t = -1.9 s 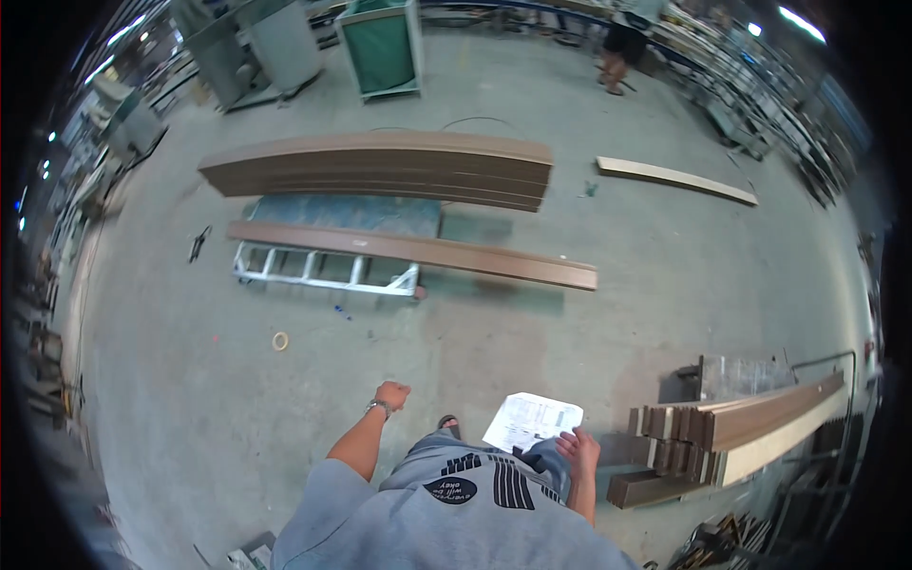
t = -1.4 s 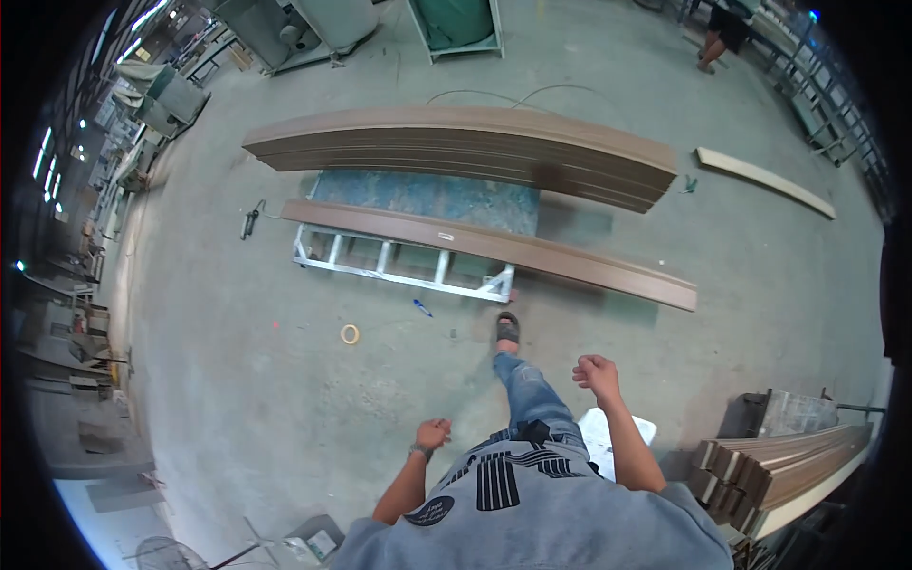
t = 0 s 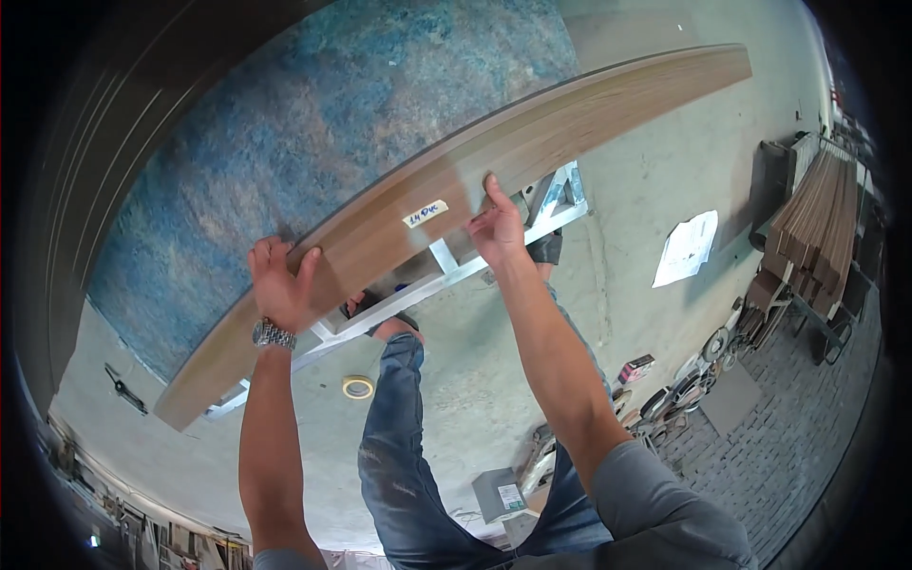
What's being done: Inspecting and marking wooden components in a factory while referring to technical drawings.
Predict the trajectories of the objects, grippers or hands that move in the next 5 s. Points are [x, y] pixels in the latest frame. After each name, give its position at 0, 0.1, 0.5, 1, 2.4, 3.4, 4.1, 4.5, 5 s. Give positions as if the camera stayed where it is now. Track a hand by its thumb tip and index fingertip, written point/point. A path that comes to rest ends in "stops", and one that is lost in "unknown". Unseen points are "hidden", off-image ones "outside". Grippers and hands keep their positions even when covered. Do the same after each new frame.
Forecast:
brown wooden door-frame plank with handwritten label: [435, 197] [439, 197] [441, 201] [575, 260] [838, 244] [807, 249] [820, 253] [820, 257] [820, 266]
left hand: [312, 251]/[289, 245] [314, 254]/[293, 246] [308, 270]/[294, 269] [421, 484]/[395, 471] [690, 500]/[696, 489] [794, 399]/[772, 409] [805, 388]/[804, 377] [804, 390]/[813, 371] [808, 370]/[799, 361]
right hand: [497, 173]/[478, 173] [502, 174]/[488, 172] [478, 215]/[482, 200] [652, 365]/[619, 344] [838, 408]/[843, 406] [846, 312]/[850, 313] [849, 306]/[841, 303] [843, 313]/[829, 304] [835, 318]/[821, 313]

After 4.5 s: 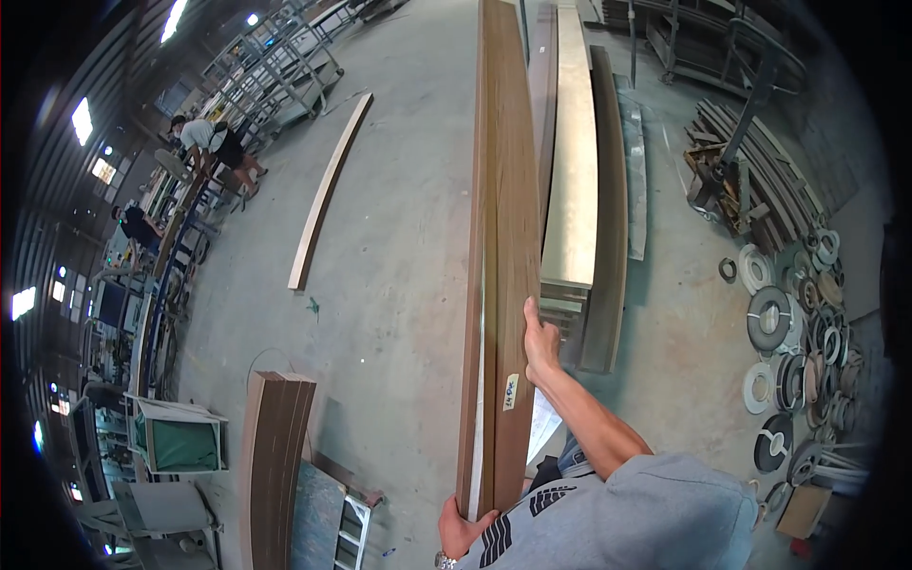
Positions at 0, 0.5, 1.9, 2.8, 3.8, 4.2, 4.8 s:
brown wooden door-frame plank with handwritten label: [504, 299] [552, 262] [566, 263] [563, 227] [572, 165] [603, 163] [603, 163]
brown wooden door-frame plank with pale underside: [544, 107] [544, 107] [544, 107] [544, 107] [544, 107] [544, 107] [503, 125]
left hand: [495, 513]/[461, 495] [481, 489]/[478, 488] [460, 548]/[465, 548] [451, 539]/[453, 545] [480, 356]/[483, 366] [425, 351]/[425, 358] [407, 264]/[407, 271]
right hand: [529, 300]/[529, 328] [565, 297]/[569, 323] [541, 403]/[541, 407] [555, 340]/[557, 348] [562, 360]/[559, 371] [578, 363]/[574, 375] [521, 309]/[519, 321]

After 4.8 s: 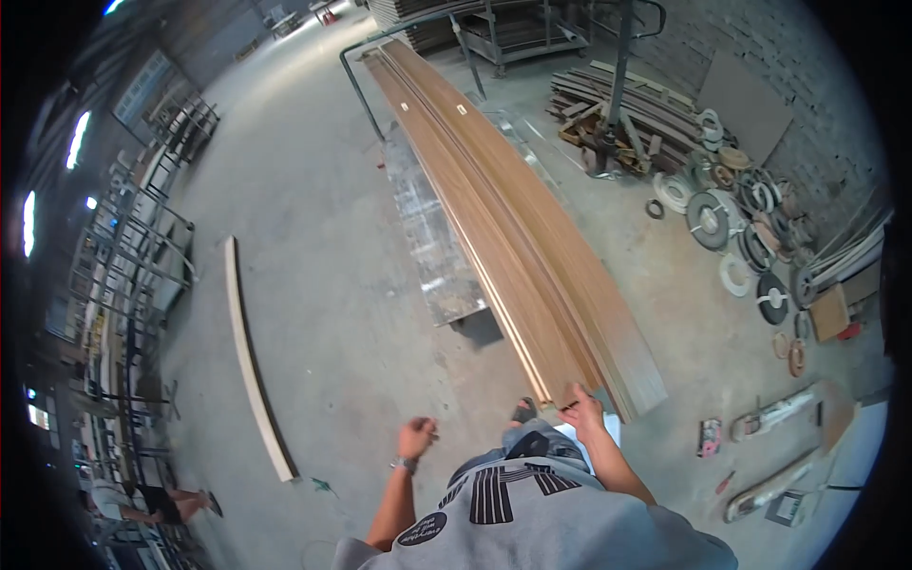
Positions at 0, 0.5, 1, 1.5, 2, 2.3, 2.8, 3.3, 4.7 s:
brown wooden door-frame plank with pale underside: [482, 228] [455, 202] [427, 171] [426, 166] [446, 208] [451, 207] [458, 137] [461, 159] [516, 193]
left hand: [430, 418]/[431, 422] [438, 306]/[443, 319] [433, 189]/[453, 189] [450, 201]/[467, 197] [477, 255]/[492, 254] [477, 252]/[494, 254] [427, 125]/[465, 136] [457, 153]/[460, 184] [509, 223]/[528, 262]
right hand: [575, 386]/[570, 393] [569, 395]/[569, 400] [589, 406]/[580, 425] [604, 478]/[590, 499] [603, 548]/outside [595, 540]/[590, 554] [592, 550]/[582, 536] unknown

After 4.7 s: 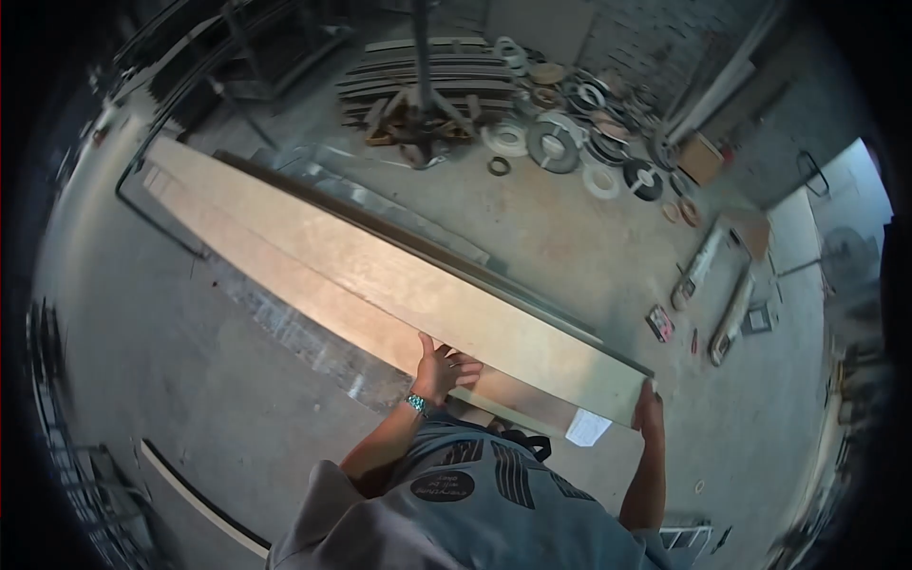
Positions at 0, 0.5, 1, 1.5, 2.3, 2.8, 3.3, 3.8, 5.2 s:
brown wooden door-frame plank with pale underside: [420, 292] [410, 270] [370, 321] [339, 323] [378, 359] [416, 353] [421, 347] [434, 348] hidden
left hand: [428, 325]/[464, 342] [501, 316]/[491, 328] [324, 300]/[347, 319] [311, 300]/[323, 293] [394, 390]/[419, 368] [356, 339]/[368, 349] [323, 333]/[342, 339] [345, 306]/[348, 318] [528, 478]/[522, 471]
right hand: [653, 384]/[640, 394] [653, 378]/[636, 379] [637, 435]/[621, 439] [639, 463]/[621, 466] [689, 481]/[695, 473] [669, 465]/[663, 463] [610, 417]/[593, 426] [582, 390]/[566, 408] [526, 555]/[536, 549]

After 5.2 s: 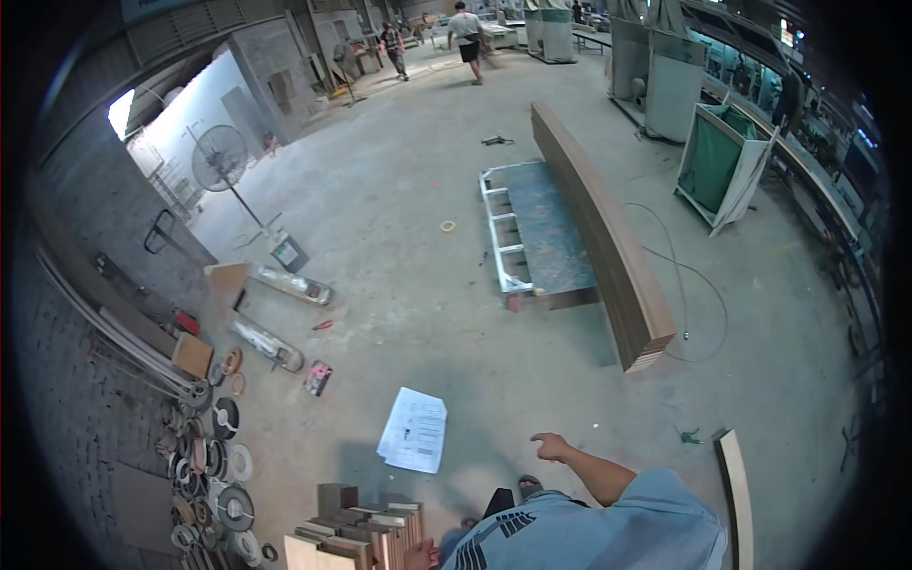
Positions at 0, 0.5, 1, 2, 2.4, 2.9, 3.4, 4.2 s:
left hand: [429, 539]/[432, 539] [440, 480]/[431, 474] [424, 231]/[430, 237] [444, 126]/[450, 126] [408, 166]/[408, 172] [375, 186]/[374, 193] [390, 154]/[387, 162] [383, 143]/[382, 144]
right hand: [542, 451]/[535, 439] [565, 416]/[565, 417] [544, 357]/[542, 359] [509, 240]/[508, 244] [462, 209]/[462, 213] [447, 176]/[446, 178] [421, 168]/[417, 170] [369, 172]/[367, 175]

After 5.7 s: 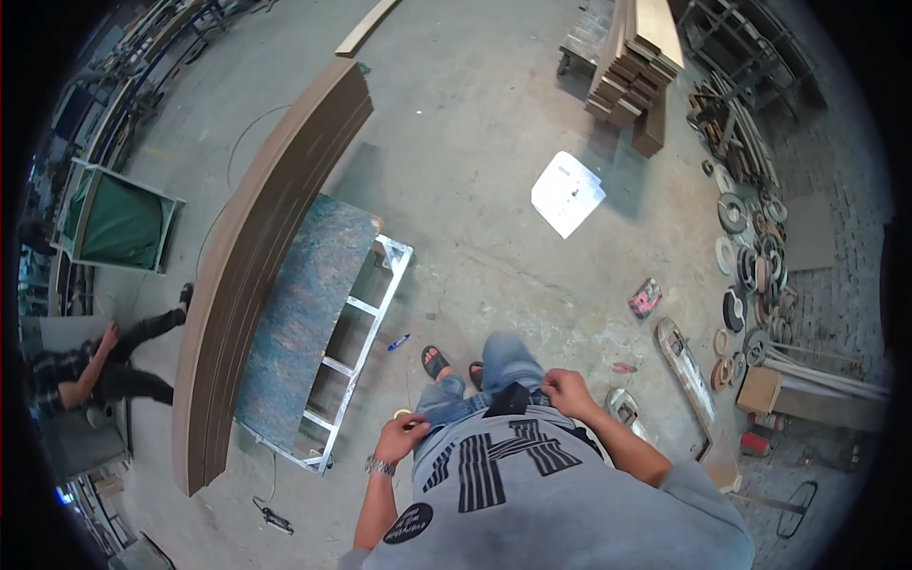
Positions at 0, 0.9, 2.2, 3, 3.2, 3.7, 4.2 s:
white technical drawing sheets: [567, 194] [567, 194] [577, 189] [475, 221] [454, 215] [425, 179] [424, 197]
left hand: [425, 427]/[423, 421] [468, 372]/[468, 374] [558, 203]/[550, 200] [473, 197]/[470, 183] [455, 196]/[449, 179] [426, 199]/[423, 182] [426, 206]/[423, 206]
right hand: [542, 390]/[543, 386] [575, 322]/[567, 325] [572, 202]/[571, 198] [488, 186]/[487, 180] [453, 184]/[446, 173] [440, 192]/[426, 179] [440, 173]/[435, 171]

